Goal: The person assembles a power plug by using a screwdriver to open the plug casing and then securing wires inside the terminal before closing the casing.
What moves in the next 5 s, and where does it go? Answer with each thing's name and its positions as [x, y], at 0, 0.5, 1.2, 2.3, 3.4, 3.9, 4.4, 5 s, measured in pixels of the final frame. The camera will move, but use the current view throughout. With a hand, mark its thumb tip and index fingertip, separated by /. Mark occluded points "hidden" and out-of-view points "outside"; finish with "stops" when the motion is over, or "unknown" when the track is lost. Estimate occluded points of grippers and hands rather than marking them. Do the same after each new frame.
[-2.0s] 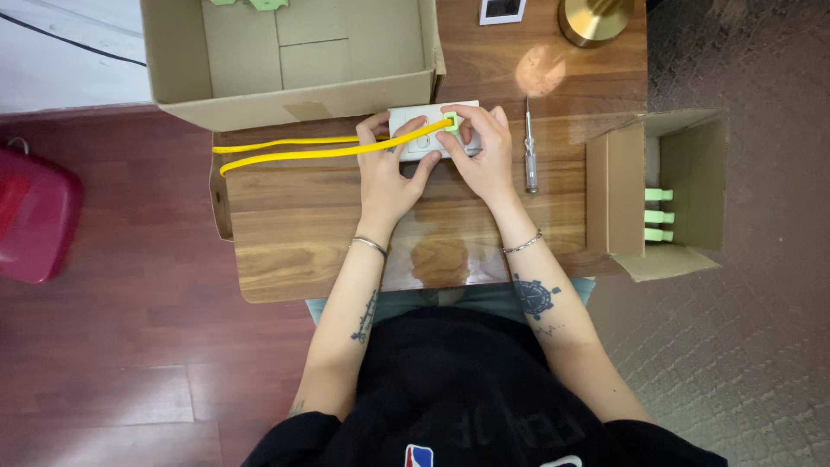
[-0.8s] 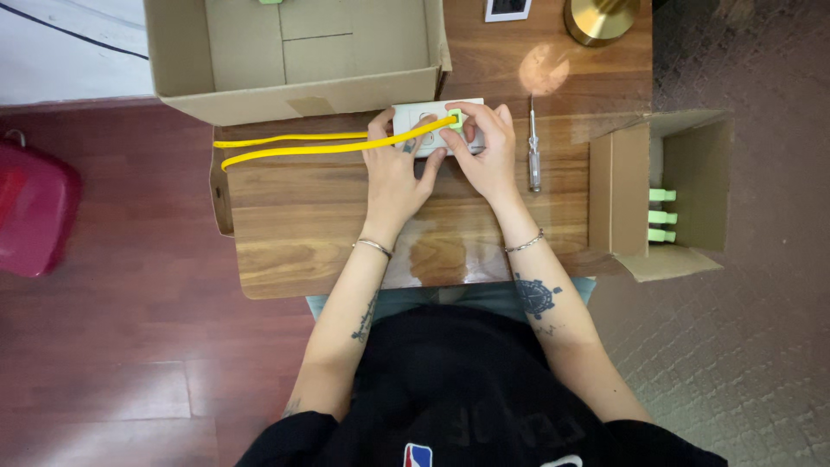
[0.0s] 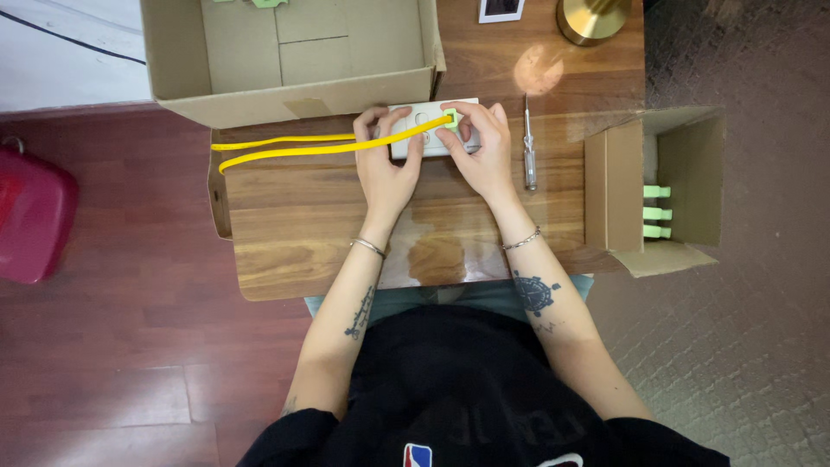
green plug body: [450, 118] [452, 119] [450, 119] [450, 120] [449, 123] [454, 128] [461, 163] [461, 188]
yellow plug cable: [333, 149] [334, 150] [334, 149] [334, 149] [333, 152] [333, 159] [331, 176] [327, 184]
left hand: [421, 136]/[410, 109] [420, 131]/[407, 109] [422, 133]/[409, 112] [443, 147]/[421, 109] [445, 149]/[422, 111] [443, 149]/[425, 111] [454, 210]/[454, 207] [455, 199]/[455, 180]
right hand: [434, 128]/[443, 106] [434, 129]/[443, 106] [434, 128]/[443, 106] [436, 132]/[451, 103] [436, 134]/[440, 110] [443, 136]/[450, 109] [452, 172]/[463, 149] [468, 196]/[469, 172]

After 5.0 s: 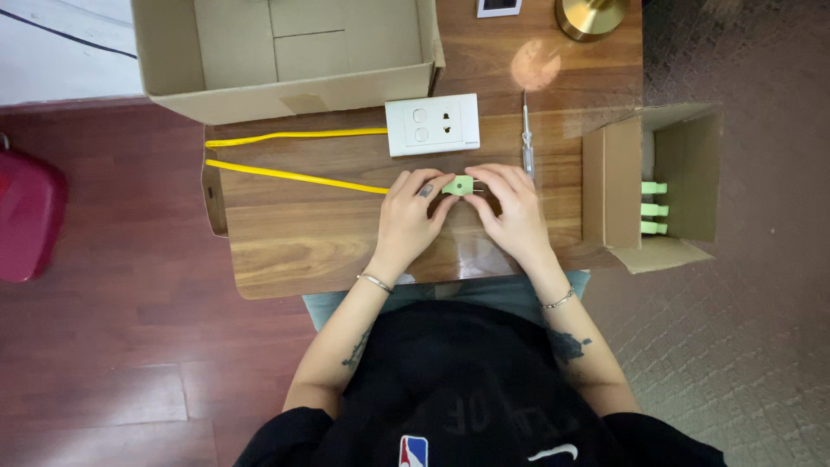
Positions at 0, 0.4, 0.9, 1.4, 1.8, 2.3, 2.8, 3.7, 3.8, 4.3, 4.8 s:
clear-handled screwdriver: [527, 137] [527, 137] [525, 139] [532, 158] [488, 165] [479, 165] [471, 170] [473, 174] [471, 173] [476, 178] [468, 170]
right hand: [466, 194]/[467, 169] [523, 159]/[532, 152] [523, 157]/[540, 157] [518, 154]/[537, 152] [473, 163]/[489, 157] [464, 163]/[480, 155] [453, 169]/[465, 160] [460, 179]/[474, 165] [461, 177]/[468, 166] [454, 191]/[468, 163] [472, 171]/[454, 148]

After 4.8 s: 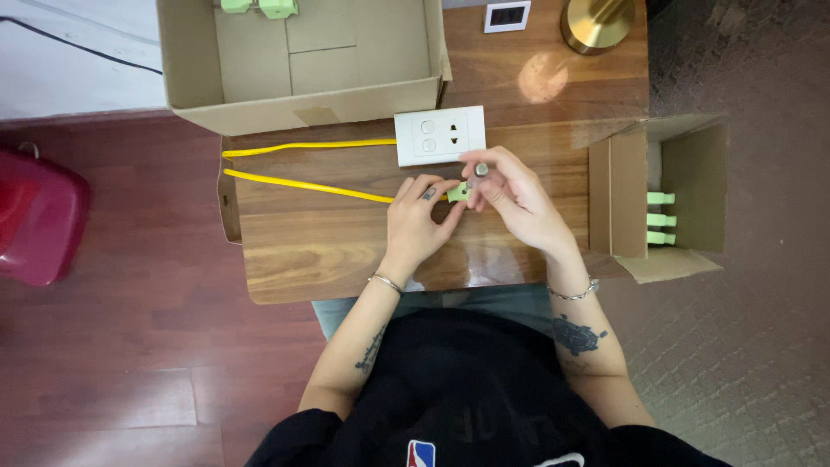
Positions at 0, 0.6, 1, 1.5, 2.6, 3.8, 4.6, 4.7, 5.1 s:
clear-handled screwdriver: [475, 179] [472, 177] [473, 182] [470, 178] [472, 186] [472, 183] [471, 182] [474, 182] [547, 163]
right hand: [478, 180]/[461, 158] [478, 175]/[453, 155] [455, 196]/[464, 170] [479, 175]/[451, 167] [453, 205]/[457, 171] [460, 190]/[460, 178] [461, 186]/[462, 172] [462, 185]/[464, 171] [542, 162]/[552, 149]

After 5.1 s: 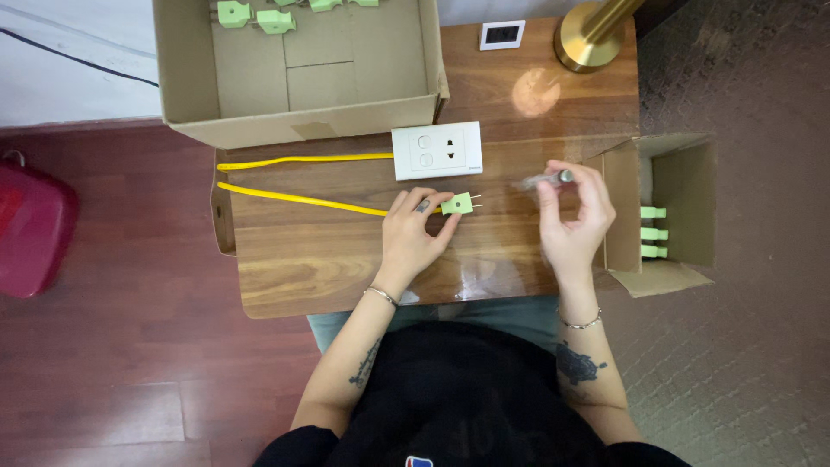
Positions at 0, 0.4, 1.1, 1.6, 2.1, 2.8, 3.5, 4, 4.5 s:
green plug body: [458, 204] [457, 203] [457, 204] [459, 204] [460, 221] stops
green plug cover: hidden hidden hidden hidden [460, 218] [458, 217] [458, 216] [467, 204] [476, 191]
clear-handled screwdriver: [543, 180] [540, 155] [532, 160] stops
brass plug prong: [476, 196] [477, 196] [477, 196] [477, 195] [477, 210] stops
brass plug prong: [477, 205] [478, 204] [478, 205] [478, 204] [478, 211] [478, 220] stops
left hand: [456, 215]/[451, 199] [455, 215]/[450, 198] [456, 217]/[452, 198] [455, 217]/[450, 197] [455, 234]/[451, 210] [442, 230]/[441, 211] [435, 224]/[439, 221] stops
right hand: [538, 179]/[548, 166] [544, 171]/[551, 170] [495, 196]/[495, 181] [494, 196]/[492, 183] [477, 217]/[475, 202] [465, 226]/[466, 211] [461, 227]/[464, 206] [469, 216]/[472, 193] [485, 199]/[479, 180]

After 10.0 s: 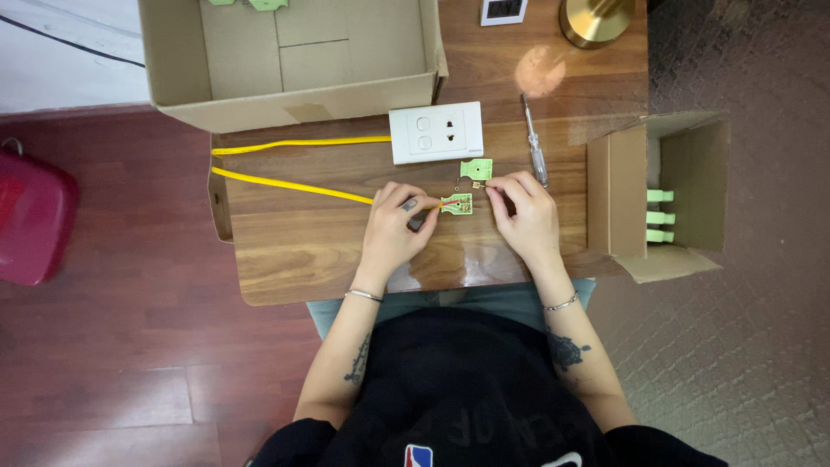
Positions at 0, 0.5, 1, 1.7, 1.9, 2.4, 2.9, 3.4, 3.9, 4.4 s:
left hand: [435, 211]/[438, 207] [435, 211]/[438, 207] [436, 211]/[439, 207] [435, 211]/[438, 207] [436, 211]/[439, 207] [435, 211]/[439, 208] [415, 216]/[436, 211] [410, 195]/[419, 191] [425, 179]/[438, 173] [411, 182]/[424, 174]
right hand: [490, 189]/[487, 187] [478, 210]/[478, 205] [479, 210]/[478, 209] [488, 197]/[489, 198] [488, 197]/[489, 197] [471, 211]/[470, 196] stops

